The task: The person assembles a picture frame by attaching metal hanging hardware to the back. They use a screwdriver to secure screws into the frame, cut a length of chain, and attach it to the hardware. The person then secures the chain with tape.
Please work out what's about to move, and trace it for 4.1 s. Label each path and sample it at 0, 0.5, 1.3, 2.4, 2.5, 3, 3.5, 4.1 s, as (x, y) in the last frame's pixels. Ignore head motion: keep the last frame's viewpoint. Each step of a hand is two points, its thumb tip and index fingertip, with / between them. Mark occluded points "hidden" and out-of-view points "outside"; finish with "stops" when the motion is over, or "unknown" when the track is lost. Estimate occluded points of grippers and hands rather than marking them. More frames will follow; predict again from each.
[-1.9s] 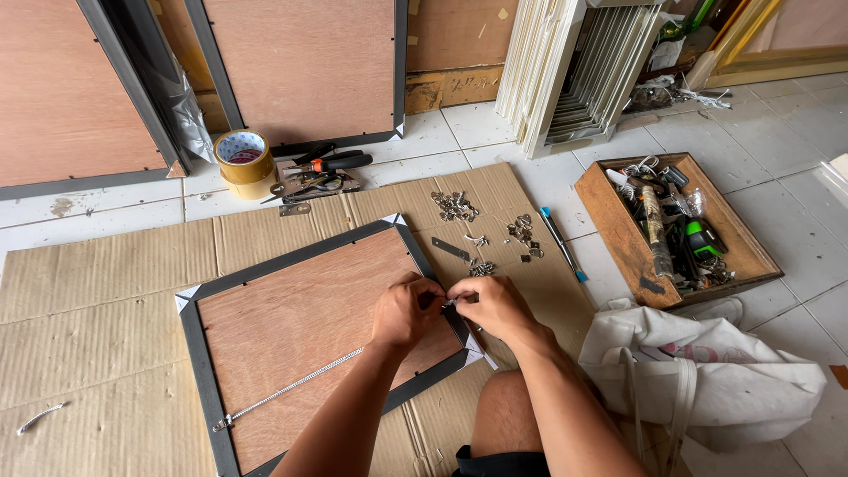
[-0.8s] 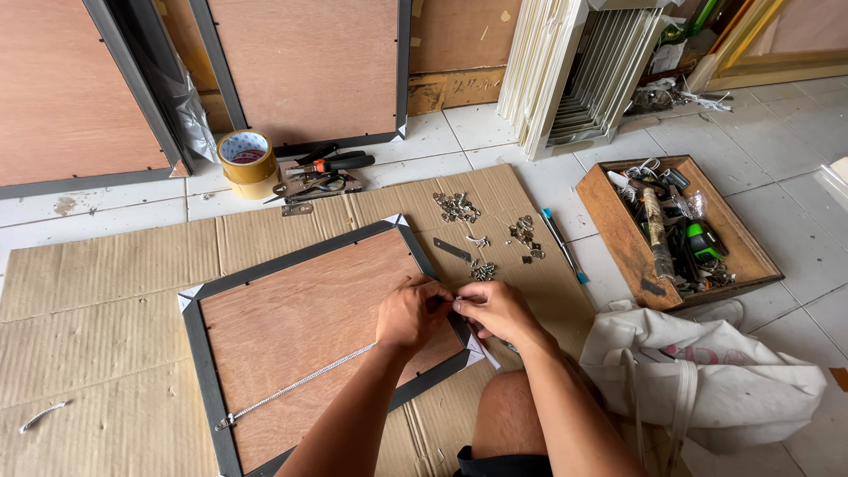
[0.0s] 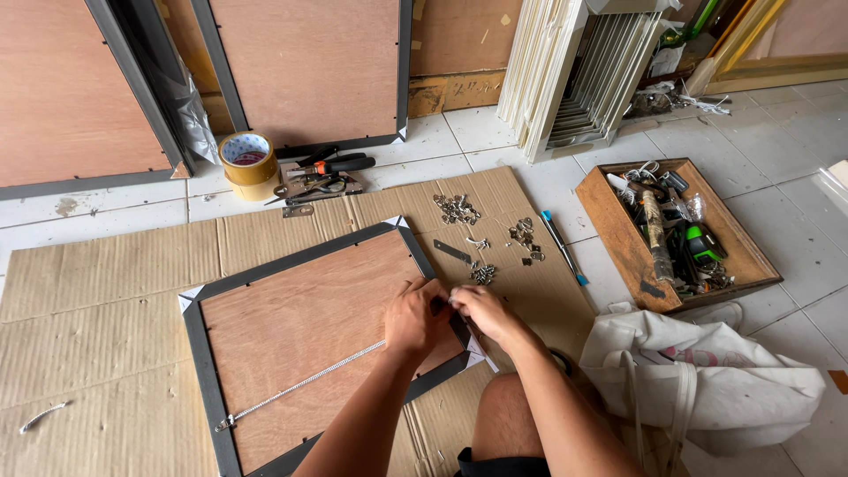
white hanging cord: (342, 363) (338, 366) (328, 373) outside stops
brown packing tape roll: hidden hidden hidden outside outside outside (282, 471) outside
left hand: (447, 310)/(446, 304) (437, 301)/(434, 305) (434, 312)/(434, 308) outside outside outside outside outside
right hand: (450, 287)/(447, 301) (445, 313)/(439, 300) (438, 317)/(441, 314) outside (400, 452)/(367, 460) outside/(286, 439) outside/(264, 432) outside/(257, 438)

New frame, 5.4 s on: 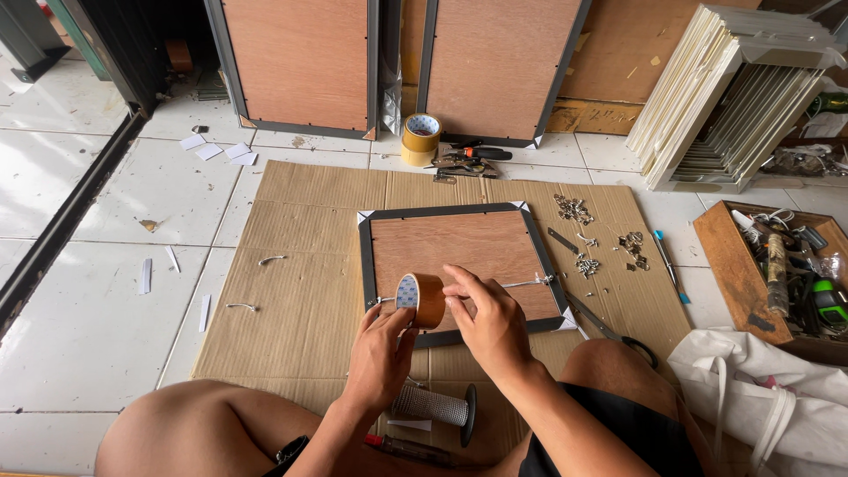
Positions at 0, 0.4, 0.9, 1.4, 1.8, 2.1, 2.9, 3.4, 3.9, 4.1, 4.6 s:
brown packing tape roll: (420, 301) (424, 305) (424, 310) (461, 343) (462, 321) (449, 307) (448, 319) (449, 329) (452, 335) stops
flat metal cutter blade: (563, 240) (563, 240) (563, 240) (563, 240) (563, 240) (563, 240) (498, 261) (472, 293) (467, 303) stops
left hand: (409, 331)/(416, 324) (423, 330)/(422, 328) (426, 327)/(413, 335) (475, 335)/(471, 309) (472, 313)/(467, 282) (456, 301)/(449, 267) (459, 313)/(455, 275) (461, 320)/(456, 282) (463, 330)/(464, 290) stops
right hand: (450, 299)/(448, 267) (460, 301)/(454, 291) (454, 301)/(455, 283) (497, 300)/(494, 291) (593, 282)/(590, 285) (581, 253)/(554, 235) (503, 271)/(506, 279) (475, 300)/(475, 293) (471, 304)/(467, 303) stops

